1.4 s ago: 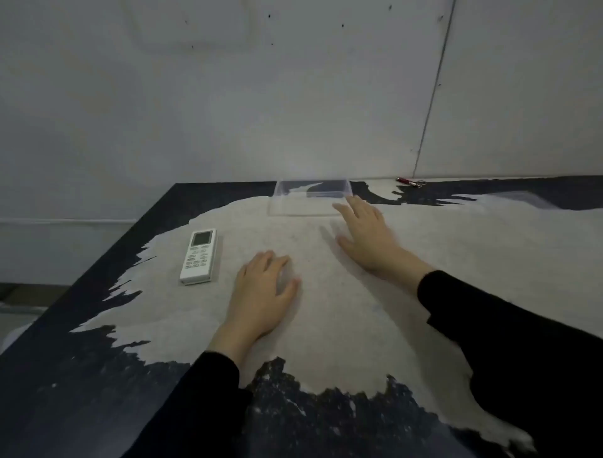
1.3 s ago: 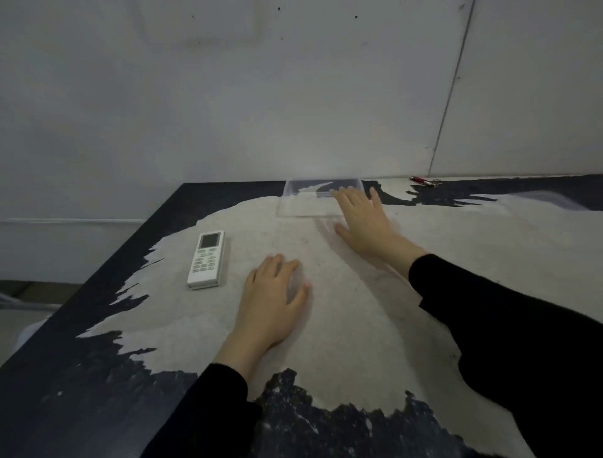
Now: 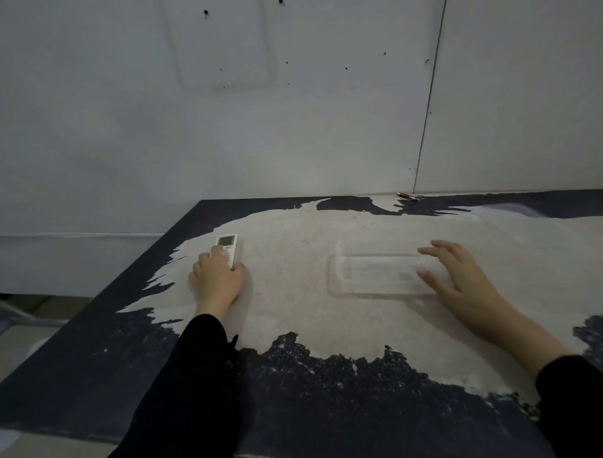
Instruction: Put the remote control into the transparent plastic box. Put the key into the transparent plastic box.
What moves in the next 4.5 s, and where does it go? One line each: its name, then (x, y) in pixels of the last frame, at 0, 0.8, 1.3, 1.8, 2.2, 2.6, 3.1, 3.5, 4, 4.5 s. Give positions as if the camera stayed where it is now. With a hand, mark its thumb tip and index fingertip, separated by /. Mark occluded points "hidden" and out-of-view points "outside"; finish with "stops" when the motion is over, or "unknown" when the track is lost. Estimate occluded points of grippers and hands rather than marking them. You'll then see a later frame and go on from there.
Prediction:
white remote control: (223, 257) (374, 256) stops
red key with ring: (408, 196) (408, 196) (408, 196) (408, 196) (407, 197) (418, 196) (377, 271) (380, 267) (384, 283) (384, 283)
left hand: (236, 265)/(220, 251) (365, 263)/(374, 249) (359, 253)/(364, 255) (364, 255)/(368, 249) (363, 256)/(369, 247) (363, 256)/(369, 249) (360, 256)/(343, 231) (358, 255)/(346, 233) (360, 255)/(351, 236) (360, 256)/(346, 232)
right hand: (420, 273)/(415, 253) (411, 281)/(431, 243) (410, 279)/(424, 241) (434, 231)/(430, 221) (410, 202)/(413, 198) (416, 195)/(418, 199) (385, 270)/(376, 266) (390, 265)/(381, 265) (403, 263)/(385, 261) (523, 248)/(516, 244)

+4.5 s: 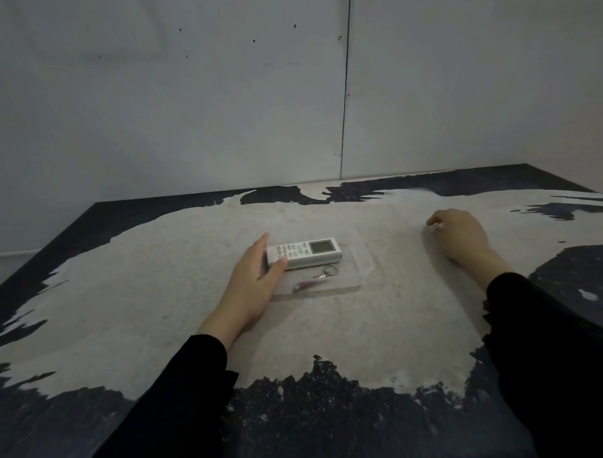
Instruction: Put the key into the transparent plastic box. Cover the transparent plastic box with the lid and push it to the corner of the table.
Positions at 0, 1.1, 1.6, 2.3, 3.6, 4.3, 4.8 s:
transparent plastic box: (316, 266) (316, 266) (316, 266) (316, 266) (310, 267) (407, 222) (493, 173)
white remote control: (304, 253) (304, 253) (304, 253) (304, 253) (305, 254) (403, 210) (485, 169)
red key with ring: (314, 280) (314, 280) (314, 280) (314, 280) (309, 285) (408, 234) hidden
transparent plastic lid: (435, 208) (324, 232) (309, 255) (317, 256) (306, 253) (399, 214) (489, 171)
left hand: (284, 255)/(268, 229) (288, 244)/(281, 218) (265, 251)/(263, 251) (288, 259)/(288, 236) (296, 247)/(290, 257) (401, 223)/(392, 226) (485, 201)/(485, 179)
right hand: (438, 228)/(433, 224) (378, 220)/(375, 215) (345, 238)/(342, 227) (334, 247)/(336, 228) (317, 251)/(326, 254) (452, 238)/(440, 222) (504, 186)/(517, 176)

